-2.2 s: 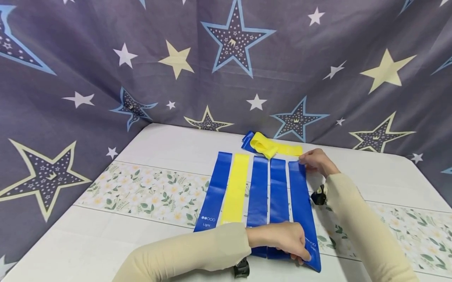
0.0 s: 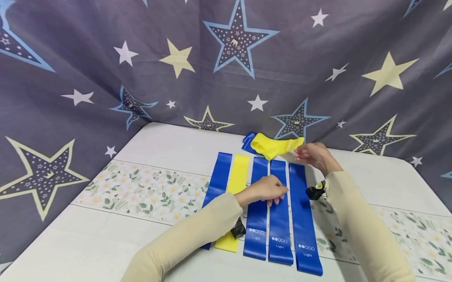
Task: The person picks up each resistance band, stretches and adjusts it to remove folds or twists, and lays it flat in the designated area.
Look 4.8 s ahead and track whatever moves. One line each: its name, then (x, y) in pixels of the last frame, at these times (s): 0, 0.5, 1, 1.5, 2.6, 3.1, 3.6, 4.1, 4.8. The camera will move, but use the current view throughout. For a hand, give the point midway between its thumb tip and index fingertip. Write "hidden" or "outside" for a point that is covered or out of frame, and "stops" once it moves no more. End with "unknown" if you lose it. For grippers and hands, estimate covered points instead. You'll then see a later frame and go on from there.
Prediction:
yellow resistance band: (272, 146) (270, 143) (270, 142) (271, 146) (271, 158) (270, 170) (268, 183) (274, 184) (288, 192)
left hand: (280, 195) (280, 164) (274, 145) (271, 151) (261, 139) (261, 138) (263, 138) (266, 137) (277, 144)
right hand: (292, 149) (287, 140) (280, 147) (278, 156) (270, 190) (267, 208) (263, 227) (267, 234) (284, 239)

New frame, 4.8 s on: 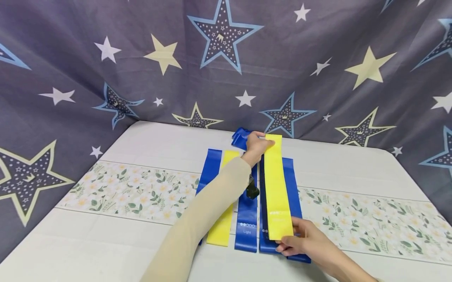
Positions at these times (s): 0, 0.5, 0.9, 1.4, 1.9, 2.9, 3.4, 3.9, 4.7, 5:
yellow resistance band: (276, 186) (292, 199) (307, 205) (315, 209) stops
blue resistance band: (240, 139) (240, 139) (240, 139) (240, 139) (240, 139) (240, 139) (240, 139) (251, 139) stops
left hand: (266, 140) (279, 151) (290, 156) (293, 162) (293, 159) (265, 149) (243, 141) (231, 138) (231, 144) (239, 141)
right hand: (273, 232) (291, 240) (308, 247) (323, 254) (327, 252) (303, 196) (288, 181) (273, 166) (258, 158) (254, 156)

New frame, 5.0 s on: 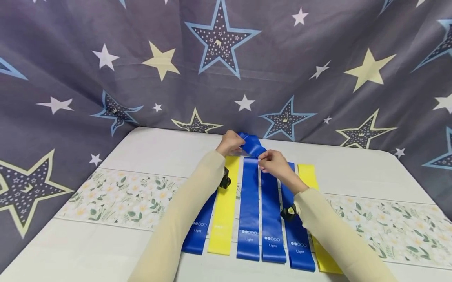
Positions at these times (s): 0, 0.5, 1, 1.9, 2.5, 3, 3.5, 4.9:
blue resistance band: (251, 145) (253, 143) (255, 145) (269, 130) (271, 124) (273, 118) (278, 113) (271, 137)
left hand: (239, 145) (253, 139) (260, 133) (247, 131) (263, 118) (266, 123) (268, 120) (273, 107)
right hand: (254, 160) (253, 146) (257, 134) (275, 112) (276, 94) (284, 79) (294, 66) (275, 101)

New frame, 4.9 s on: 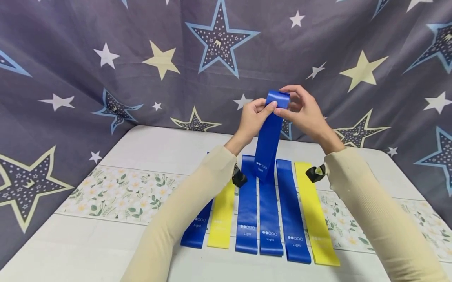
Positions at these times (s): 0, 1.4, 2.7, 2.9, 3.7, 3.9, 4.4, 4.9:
blue resistance band: (269, 133) (296, 131) (296, 140) (300, 141) (312, 138) (314, 142) (321, 153) (322, 169)
left hand: (271, 105) (290, 130) (295, 122) (297, 127) (296, 164) (297, 167) (303, 185) (309, 201)
right hand: (273, 100) (305, 82) (303, 90) (305, 89) (329, 82) (332, 86) (336, 94) (330, 112)

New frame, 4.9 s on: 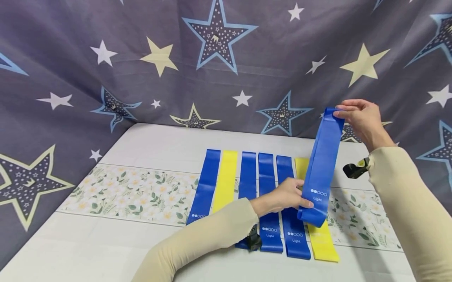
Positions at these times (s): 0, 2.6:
blue resistance band: (322, 165) (331, 211)
left hand: (309, 198) (337, 262)
right hand: (330, 108) (319, 164)

